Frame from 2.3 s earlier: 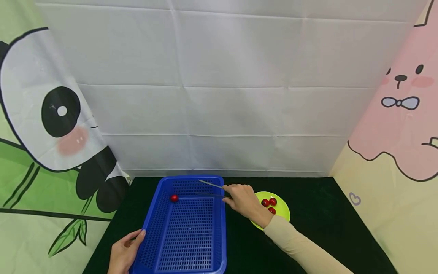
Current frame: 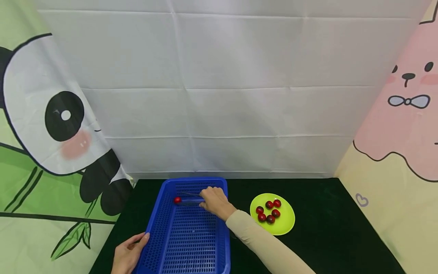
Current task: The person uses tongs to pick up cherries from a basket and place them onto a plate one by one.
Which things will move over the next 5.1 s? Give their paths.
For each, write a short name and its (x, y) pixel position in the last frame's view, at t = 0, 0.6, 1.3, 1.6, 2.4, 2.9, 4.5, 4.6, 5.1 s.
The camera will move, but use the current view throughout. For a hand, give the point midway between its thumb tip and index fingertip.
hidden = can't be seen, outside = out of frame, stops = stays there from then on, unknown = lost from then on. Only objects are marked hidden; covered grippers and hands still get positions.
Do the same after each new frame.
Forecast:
metal tongs: (194, 198) (190, 200) (188, 200) (187, 200) (189, 200) (195, 199) (218, 198) (220, 198) (229, 199)
red cherry: (177, 200) (177, 200) (177, 200) (177, 200) (180, 200) (184, 199) (203, 193) (204, 193) (212, 192)
right hand: (194, 201) (190, 205) (188, 203) (187, 203) (191, 204) (195, 203) (219, 203) (221, 203) (231, 204)

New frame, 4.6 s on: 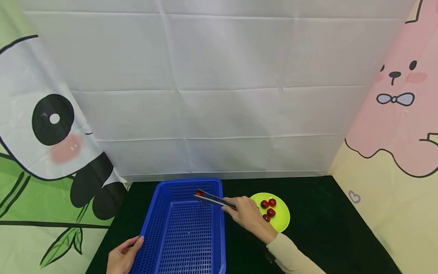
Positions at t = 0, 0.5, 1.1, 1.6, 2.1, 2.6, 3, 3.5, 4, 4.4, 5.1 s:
metal tongs: (215, 199) (224, 200) (239, 200) (251, 202) (263, 206) (272, 208) (280, 213) (290, 216) stops
red cherry: (199, 193) (207, 192) (222, 190) (233, 191) (245, 192) (256, 195) (264, 199) (274, 203) (279, 206) stops
right hand: (216, 203) (226, 204) (239, 206) (250, 208) (262, 212) (272, 215) (280, 219) (289, 222) stops

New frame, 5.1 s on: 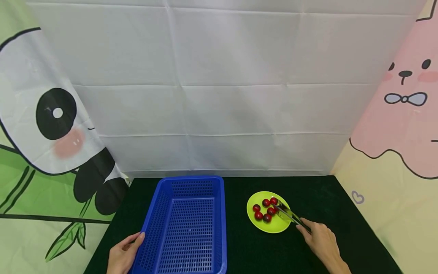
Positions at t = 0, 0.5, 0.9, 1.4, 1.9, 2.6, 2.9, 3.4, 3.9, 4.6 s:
metal tongs: (292, 215) (293, 216) (295, 213) (303, 209) (309, 207) (317, 209) (318, 213) (318, 215) stops
right hand: (292, 222) (293, 221) (295, 219) (302, 216) (308, 214) (316, 218) (317, 220) (317, 222) (317, 225) (319, 225)

